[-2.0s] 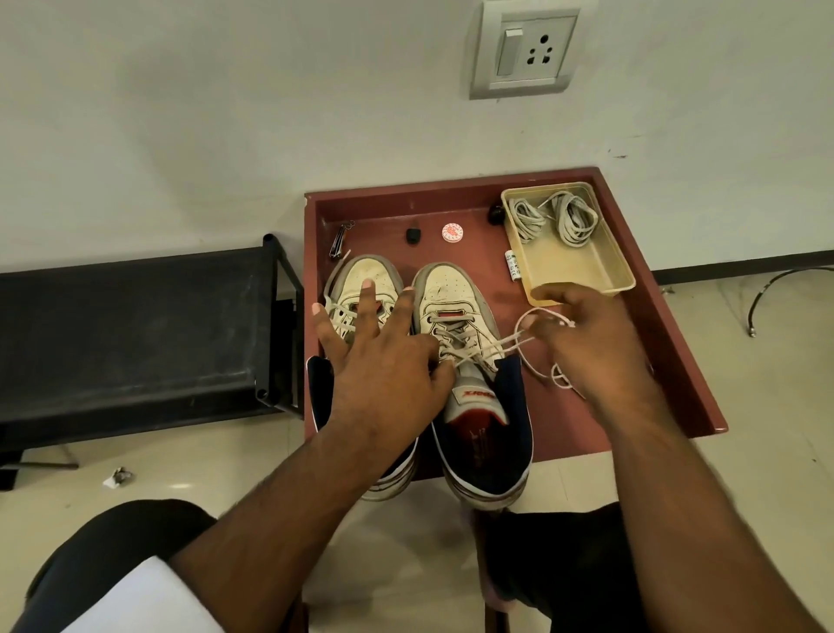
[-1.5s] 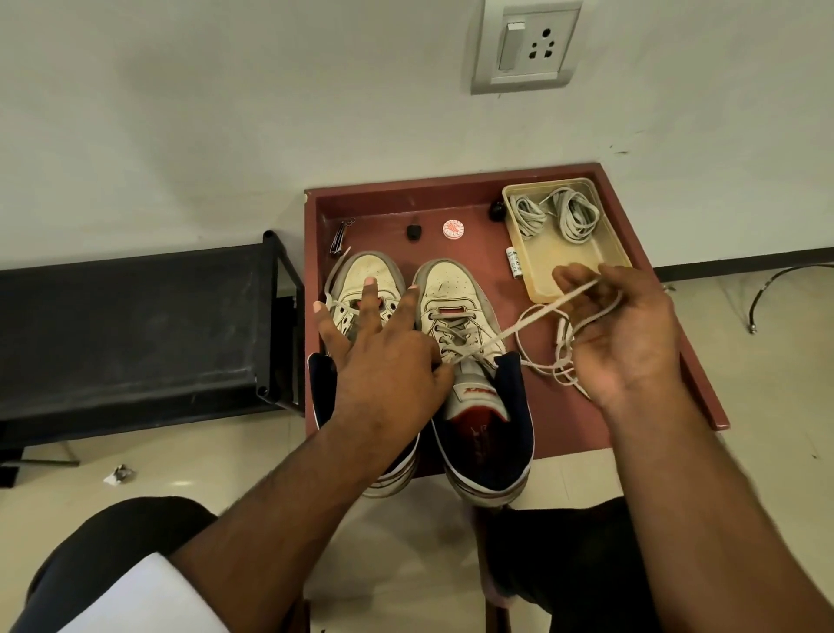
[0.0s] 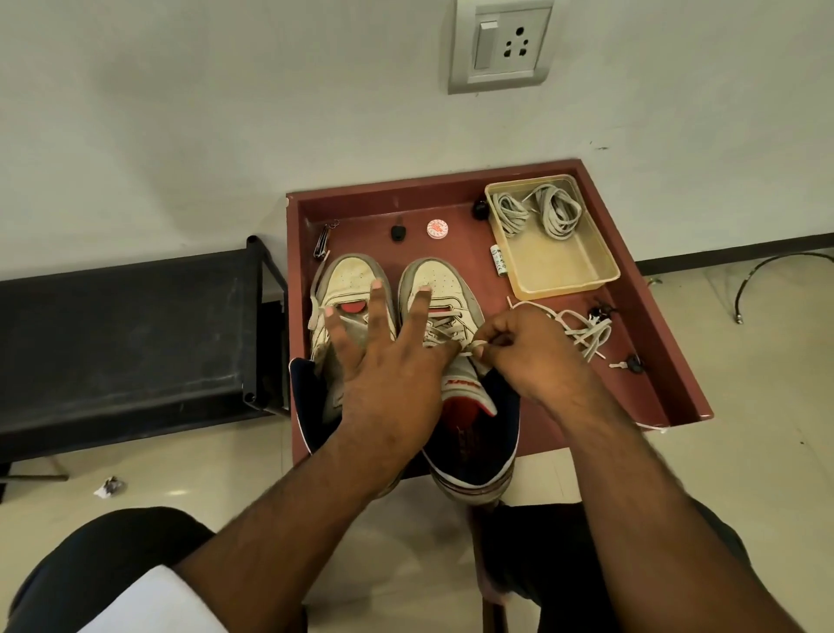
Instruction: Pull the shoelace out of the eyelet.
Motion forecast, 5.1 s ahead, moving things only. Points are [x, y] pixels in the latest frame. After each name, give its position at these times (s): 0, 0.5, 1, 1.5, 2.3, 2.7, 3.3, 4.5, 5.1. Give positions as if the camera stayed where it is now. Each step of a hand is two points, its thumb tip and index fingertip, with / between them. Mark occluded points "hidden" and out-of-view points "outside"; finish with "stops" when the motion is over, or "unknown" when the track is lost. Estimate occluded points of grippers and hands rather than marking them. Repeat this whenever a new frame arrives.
white shoelace: [464, 343] [456, 345] [469, 344] [437, 334] [426, 340] [447, 344] [398, 339] [437, 334] [431, 339]
left hand: [431, 364]/[460, 321] [455, 361]/[451, 352] [474, 352]/[449, 344] [404, 310]/[400, 297] [354, 292]/[350, 266] [431, 343]/[437, 331] [203, 249]/[217, 251] [434, 352]/[414, 360] [423, 350]/[414, 360]
right hand: [471, 351]/[470, 349] [466, 358]/[461, 354] [475, 350]/[472, 337] [476, 354]/[463, 337] [477, 355]/[465, 340] [475, 351]/[466, 341] [477, 351]/[469, 339] [453, 336]/[445, 318] [433, 353]/[424, 330]

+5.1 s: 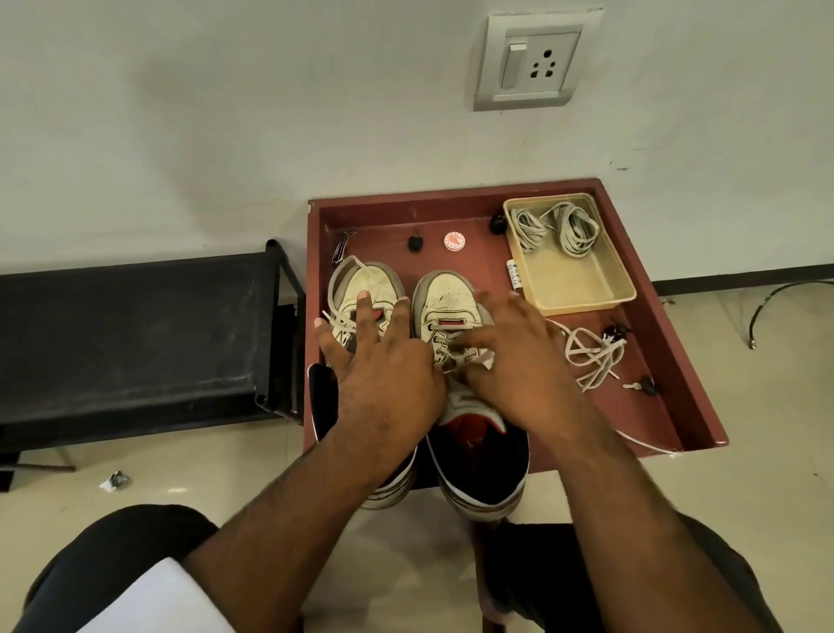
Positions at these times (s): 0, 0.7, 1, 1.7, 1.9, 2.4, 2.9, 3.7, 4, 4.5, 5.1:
white shoelace: [447, 350] [466, 353] [444, 349] [471, 352] [478, 347] [471, 353] [455, 352] [473, 348] [448, 346] [474, 345] [440, 347]
left hand: [438, 360]/[429, 370] [437, 360]/[426, 366] [438, 361]/[424, 366] [426, 358]/[441, 317] [427, 368]/[457, 318] [463, 367]/[447, 354] [429, 337]/[431, 340] [455, 358]/[454, 363] [398, 311]/[397, 313] [453, 351]/[456, 345] [363, 300]/[353, 263]
right hand: [449, 364]/[440, 340] [479, 317]/[474, 301] [447, 367]/[440, 361] [492, 362]/[491, 360] [506, 362]/[500, 345] [490, 362]/[485, 361] [487, 360]/[480, 355] [487, 360]/[478, 356] [487, 359]/[478, 354] [492, 357]/[482, 350] [487, 360]/[477, 345]

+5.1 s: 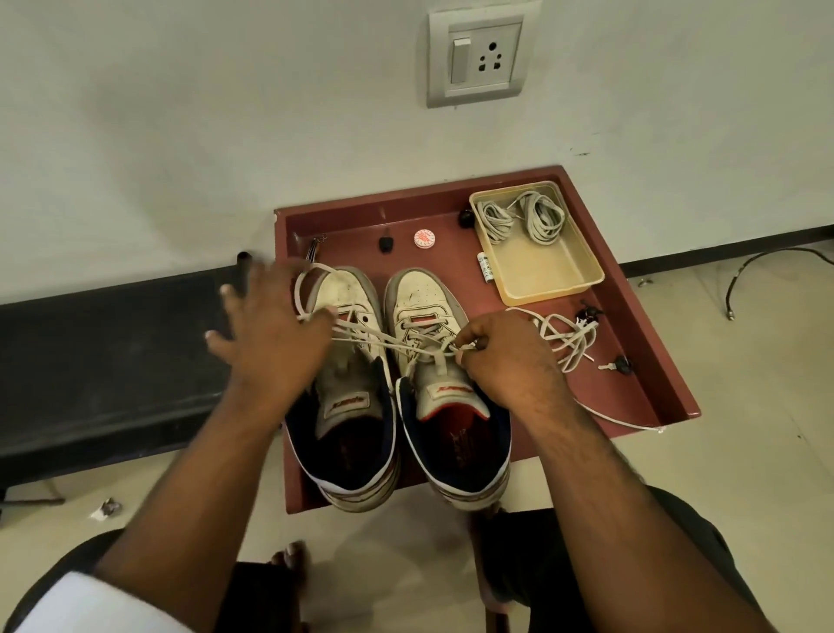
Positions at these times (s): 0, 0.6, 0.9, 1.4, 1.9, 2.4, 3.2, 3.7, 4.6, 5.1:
white shoelace: [410, 345] [441, 342] [393, 342] [434, 340] [419, 335] [419, 340] [420, 337] [436, 337] [425, 335] [435, 338]
left hand: [329, 305]/[316, 269] [422, 368]/[434, 360] [271, 258]/[282, 249] [432, 351]/[428, 342] [405, 359]/[416, 357] [398, 361]/[410, 360] [402, 362]/[407, 355] [411, 364]/[418, 356] [399, 366]/[410, 360] [406, 363]/[413, 354]
right hand: [459, 354]/[450, 339] [457, 354]/[450, 345] [465, 352]/[453, 339] [448, 349]/[430, 324] [427, 368]/[417, 349] [440, 348]/[429, 339] [436, 342]/[423, 328] [460, 321]/[456, 330] [437, 320]/[437, 288] [456, 331]/[446, 323]

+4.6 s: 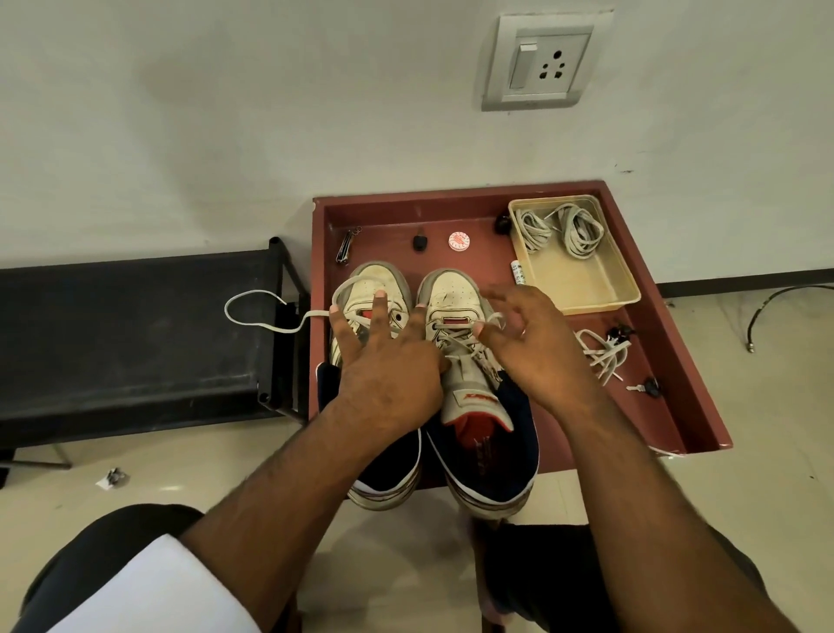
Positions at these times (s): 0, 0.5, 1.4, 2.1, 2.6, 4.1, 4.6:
white shoelace: [461, 339] [470, 343] [487, 338] [480, 349] [514, 335] [483, 346] [472, 340]
left hand: [432, 368]/[442, 363] [440, 366]/[445, 357] [445, 374]/[475, 365] [417, 362]/[479, 334] [407, 366]/[479, 341] [462, 333]/[471, 323] [462, 340]/[464, 315]
right hand: [476, 325]/[478, 293] [492, 338]/[483, 329] [526, 271]/[509, 298] [492, 340]/[500, 357] [635, 253]/[626, 251] [497, 362]/[484, 352] [513, 364]/[483, 347]

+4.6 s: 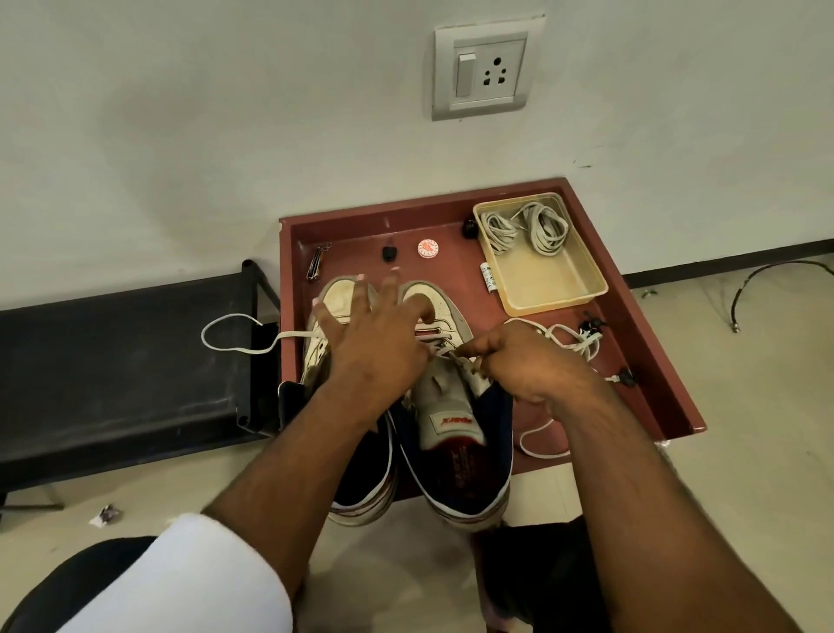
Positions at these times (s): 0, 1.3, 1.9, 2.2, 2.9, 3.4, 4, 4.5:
white shoelace: [440, 346] [426, 346] [398, 342] [392, 345] [453, 341] [440, 338] [415, 343] [418, 335]
left hand: [430, 346]/[430, 321] [401, 328]/[383, 291] [284, 299]/[278, 307] [313, 317]/[287, 281] [424, 348]/[428, 319] [419, 337]/[425, 334] [417, 352]/[399, 357] [394, 360]/[391, 358]
right hand: [482, 366]/[453, 351] [479, 363]/[449, 346] [474, 360]/[451, 347] [460, 368]/[454, 347] [480, 363]/[464, 347] [481, 361]/[466, 344] [421, 357]/[416, 342] [429, 334]/[428, 320]

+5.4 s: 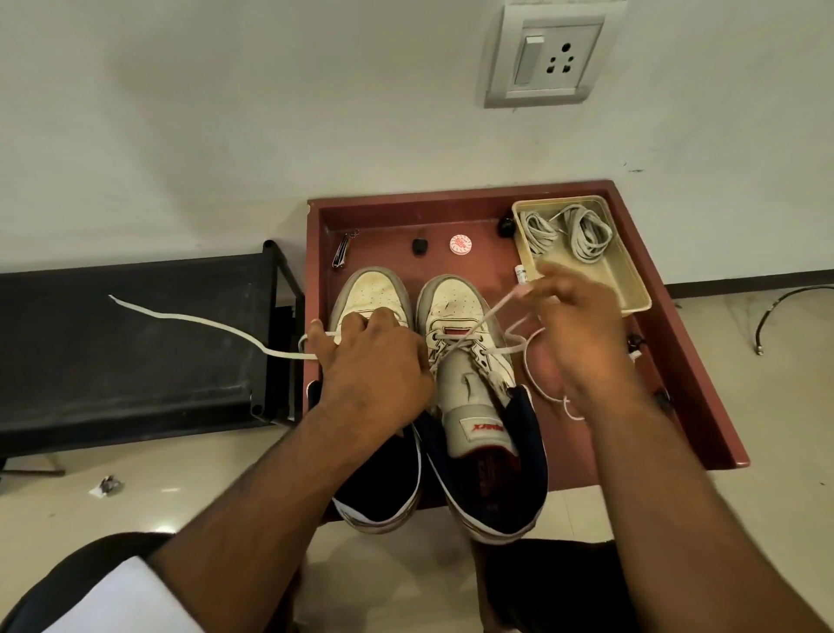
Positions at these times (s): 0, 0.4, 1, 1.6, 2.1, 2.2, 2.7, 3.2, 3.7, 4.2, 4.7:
white shoelace: [480, 329] [445, 345] [539, 306] [453, 345] [459, 345] [462, 345] [469, 341] [483, 338] [459, 337] [468, 332] [466, 332]
left hand: [428, 365]/[424, 360] [428, 363]/[425, 357] [428, 364]/[424, 362] [455, 353]/[442, 322] [451, 344]/[460, 330] [453, 342]/[456, 330] [442, 336]/[457, 329] [482, 328]/[475, 334] [458, 311]/[455, 324] [454, 325]/[475, 274] [454, 325]/[470, 274]
right hand: [519, 288]/[516, 285] [454, 345]/[449, 331] [614, 249]/[633, 274] [460, 361]/[476, 343] [453, 356]/[478, 347] [456, 364]/[490, 351] [496, 344]/[486, 325] [486, 349]/[486, 321] [468, 332]/[476, 328] [502, 319]/[496, 322] [476, 331]/[487, 343]

